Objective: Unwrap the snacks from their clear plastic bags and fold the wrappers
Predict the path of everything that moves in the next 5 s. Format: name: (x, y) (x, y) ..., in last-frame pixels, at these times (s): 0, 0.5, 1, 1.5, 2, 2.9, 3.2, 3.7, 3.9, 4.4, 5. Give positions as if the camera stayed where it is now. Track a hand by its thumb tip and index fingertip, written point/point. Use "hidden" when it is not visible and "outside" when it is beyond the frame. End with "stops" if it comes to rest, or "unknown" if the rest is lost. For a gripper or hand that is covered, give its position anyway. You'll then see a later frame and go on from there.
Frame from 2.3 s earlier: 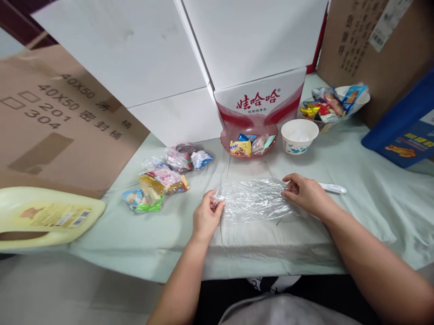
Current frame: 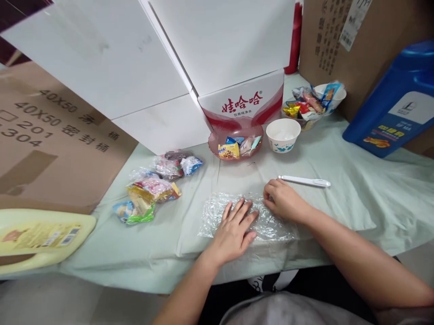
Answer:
clear plastic wrapper: (252, 215) (248, 208) (243, 204) (243, 208) (241, 208) (262, 208) (260, 201) (259, 204) (255, 205) (259, 211) (259, 206)
left hand: (254, 233)/(259, 213) (249, 226)/(250, 208) (213, 237)/(217, 231) (205, 209)/(206, 209) (198, 204)/(196, 200) (267, 253)/(251, 203) (268, 251)/(269, 218) (243, 215)/(257, 212) (243, 211)/(255, 211) (243, 223)/(258, 220) (251, 215)/(256, 209)
right hand: (267, 198)/(266, 198) (276, 191)/(274, 188) (280, 211)/(279, 218) (277, 196)/(277, 199) (275, 194)/(277, 196) (262, 191)/(254, 185) (259, 193)/(260, 174) (259, 199)/(251, 186) (262, 213)/(257, 206) (268, 221)/(262, 228) (263, 195)/(261, 195)

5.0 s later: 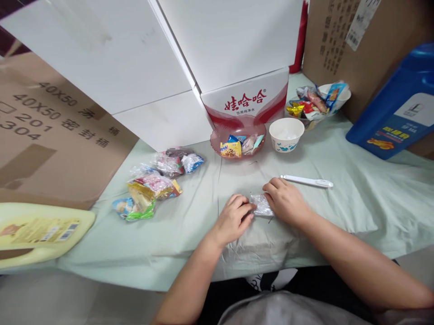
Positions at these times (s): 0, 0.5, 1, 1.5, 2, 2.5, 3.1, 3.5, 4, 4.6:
clear plastic wrapper: (261, 205) (261, 207) (288, 116) (287, 133) stops
clear plastic wrapper: (192, 162) (192, 162) (192, 162) (192, 162) (201, 162) (253, 195) (252, 203) (256, 199) (250, 185) (254, 188)
blue snack packets: (193, 163) (193, 163) (193, 163) (193, 163) (203, 162) (253, 200) (252, 204) (256, 201) (252, 185) (253, 188)
left hand: (252, 214)/(258, 208) (255, 215)/(261, 214) (275, 125)/(278, 124) (249, 166)/(250, 158) (202, 168)/(198, 156) (248, 204)/(245, 177) (252, 211)/(252, 189) (243, 207)/(248, 194) (221, 192)/(214, 187) (231, 192)/(234, 186)
right hand: (265, 194)/(263, 195) (264, 200)/(257, 199) (266, 195)/(267, 194) (282, 186)/(283, 181) (305, 179)/(296, 181) (272, 197)/(258, 191) (256, 206)/(253, 189) (275, 187)/(269, 185) (288, 176)/(280, 176) (278, 185)/(271, 178)

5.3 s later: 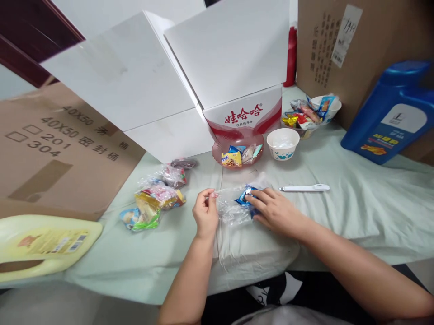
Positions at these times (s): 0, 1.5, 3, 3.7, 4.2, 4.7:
clear plastic wrapper: (236, 205) (248, 212) (248, 208) (246, 208) (250, 203) (244, 208)
blue snack packets: (248, 198) (253, 212) (240, 157) stops
left hand: (212, 193)/(213, 191) (233, 207)/(232, 196) (236, 151)/(233, 155) (215, 240)/(214, 244) (218, 236)/(210, 220) (207, 206)/(209, 214)
right hand: (254, 215)/(247, 198) (274, 213)/(262, 200) (278, 213)/(278, 218) (282, 226)/(279, 221) (284, 196)/(284, 199) (276, 191)/(274, 191)

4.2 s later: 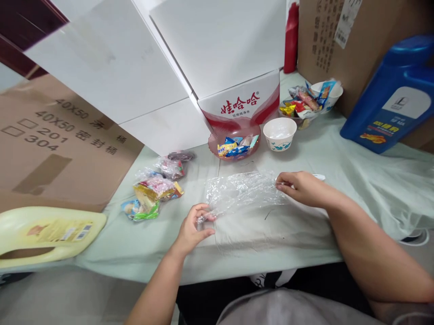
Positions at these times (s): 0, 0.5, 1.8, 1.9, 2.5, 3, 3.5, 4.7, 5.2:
clear plastic wrapper: (243, 193) (240, 198) (237, 197) (237, 194) (236, 206) (238, 203) (240, 211) (234, 218) (243, 213)
left hand: (214, 225)/(207, 210) (204, 197)/(206, 205) (204, 203)/(204, 203) (206, 204)/(205, 204) (202, 206)/(201, 206) (198, 205)/(199, 207) (201, 205)/(201, 208) (219, 234)/(215, 210) (227, 233)/(224, 221)
right hand: (279, 186)/(278, 189) (272, 182)/(270, 182) (266, 194)/(260, 172) (267, 190)/(262, 172) (268, 195)/(268, 198) (272, 187)/(276, 195) (275, 199)/(280, 205) (262, 245)/(248, 203) (269, 222)/(271, 228)

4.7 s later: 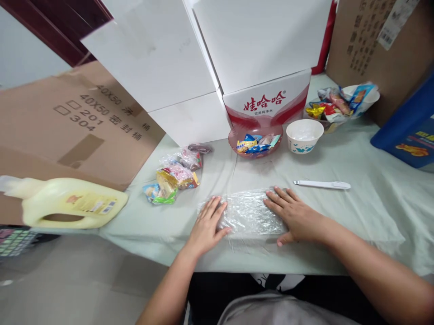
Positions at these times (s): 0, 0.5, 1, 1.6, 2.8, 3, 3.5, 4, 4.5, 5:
clear plastic wrapper: (248, 214) (258, 211) (254, 208) (255, 205) (280, 208) (279, 211) (272, 208) (273, 207) (273, 203) (266, 202)
left hand: (231, 227)/(229, 204) (240, 228)/(238, 216) (230, 240)/(230, 228) (218, 202)/(216, 196) (277, 251)/(284, 225) (274, 244)/(281, 225) (268, 208)/(270, 210) (256, 211)/(270, 217) (264, 205)/(267, 206) (259, 204)/(263, 201)
right hand: (275, 245)/(262, 202) (285, 223)/(286, 229) (287, 215)/(288, 223) (287, 196)/(288, 192) (284, 182)/(281, 174) (280, 202)/(272, 200) (276, 205)/(272, 200) (278, 210)/(274, 213) (281, 195)/(280, 192) (272, 206)/(264, 202)

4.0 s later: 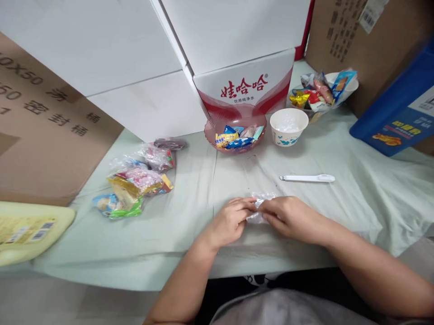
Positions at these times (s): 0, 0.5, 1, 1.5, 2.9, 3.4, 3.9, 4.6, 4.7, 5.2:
clear plastic wrapper: (260, 208) (259, 203) (252, 203) (252, 151) (290, 124) hidden hidden hidden hidden hidden
pink and yellow snacks in clear wrap: (140, 179) (140, 179) (140, 179) (140, 179) (138, 174) (253, 200) (251, 206) (265, 193) (258, 196) (249, 203)
left hand: (242, 215)/(257, 220) (250, 208)/(253, 208) (245, 207)/(248, 203) (244, 160)/(251, 160) (148, 181)/(136, 166) (263, 215)/(246, 185) (229, 209)/(222, 194) (208, 198)/(201, 194) (223, 203)/(213, 188) (214, 198)/(214, 196)
right hand: (265, 213)/(262, 215) (267, 193)/(266, 190) (258, 207)/(250, 204) (265, 194)/(263, 190) (307, 182)/(297, 181) (285, 185)/(278, 182) (299, 181)/(295, 181) (274, 197)/(273, 198) (270, 201)/(264, 203) (268, 202)/(265, 202)

